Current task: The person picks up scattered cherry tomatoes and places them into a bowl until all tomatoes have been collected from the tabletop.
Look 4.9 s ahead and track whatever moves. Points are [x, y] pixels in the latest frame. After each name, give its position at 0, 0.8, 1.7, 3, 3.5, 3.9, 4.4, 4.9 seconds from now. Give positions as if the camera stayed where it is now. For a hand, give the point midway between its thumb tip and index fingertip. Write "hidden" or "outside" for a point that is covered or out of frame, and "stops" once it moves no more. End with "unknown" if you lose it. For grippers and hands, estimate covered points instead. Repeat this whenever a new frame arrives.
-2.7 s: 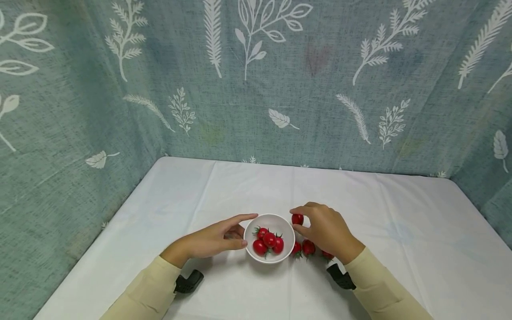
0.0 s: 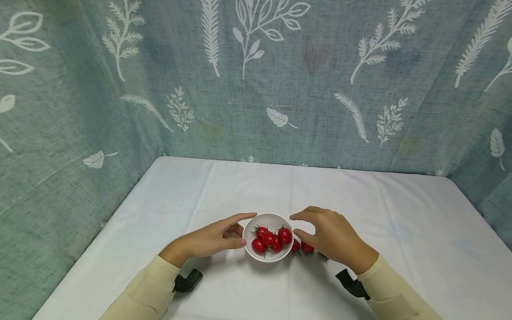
red cherry tomato: [307, 247] [307, 247] [307, 246] [307, 246] [307, 244] [308, 238] [298, 237] [282, 239]
right hand: [283, 226] [292, 241] [295, 247] [295, 249] [295, 247] [297, 242] [285, 239] [271, 241]

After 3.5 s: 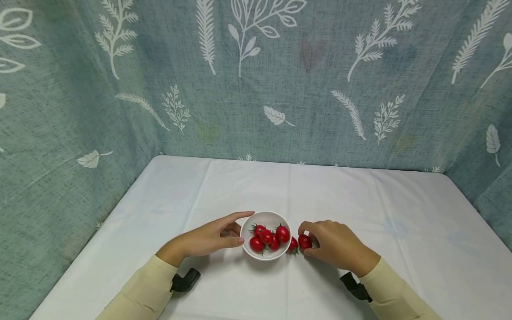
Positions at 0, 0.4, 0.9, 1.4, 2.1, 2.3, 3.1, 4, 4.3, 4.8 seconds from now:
red cherry tomato: [305, 242] [306, 236] [295, 235] [279, 237] [275, 234] [275, 235] [279, 239] stops
right hand: [293, 245] [295, 240] [282, 237] [268, 240] [264, 238] [264, 238] [275, 229] [284, 236] [281, 242] [280, 247]

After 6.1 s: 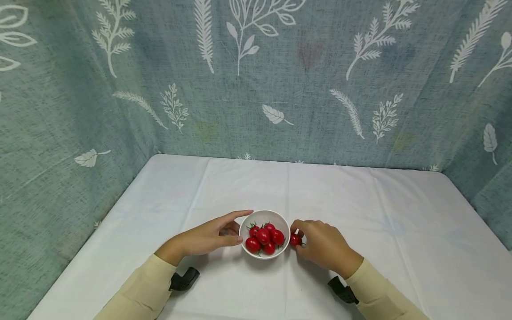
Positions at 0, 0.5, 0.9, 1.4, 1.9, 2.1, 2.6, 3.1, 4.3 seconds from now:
red cherry tomato: [296, 240] [296, 240] [297, 231] [295, 223] [281, 222] [276, 224] [273, 228] [273, 226] [275, 224]
right hand: [284, 242] [283, 242] [286, 233] [284, 225] [270, 225] [266, 226] [262, 229] [261, 227] [291, 224]

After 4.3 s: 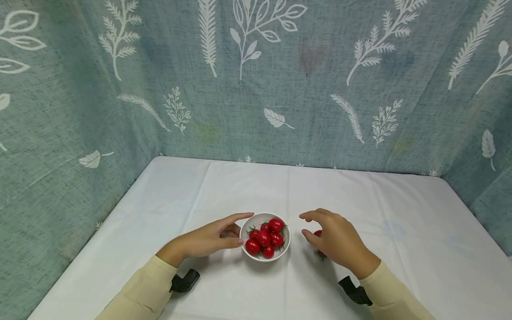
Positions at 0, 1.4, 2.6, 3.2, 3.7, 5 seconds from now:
red cherry tomato: [318, 235] [318, 237] [316, 233] [313, 229] [302, 226] [278, 236]
right hand: [292, 226] [307, 235] [304, 235] [301, 231] [290, 229] [267, 238]

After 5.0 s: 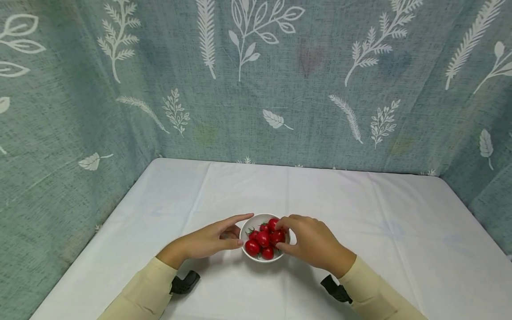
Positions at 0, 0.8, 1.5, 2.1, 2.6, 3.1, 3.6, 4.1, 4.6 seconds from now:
red cherry tomato: [278, 236] [279, 240] [278, 248] stops
red cherry tomato: [324, 251] [324, 251] [324, 251] [324, 251] [326, 251] [326, 252] [318, 246] [297, 234] hidden
right hand: [267, 239] [267, 240] [293, 243] [313, 250] [314, 253] [313, 254] [305, 248] [285, 237] unknown

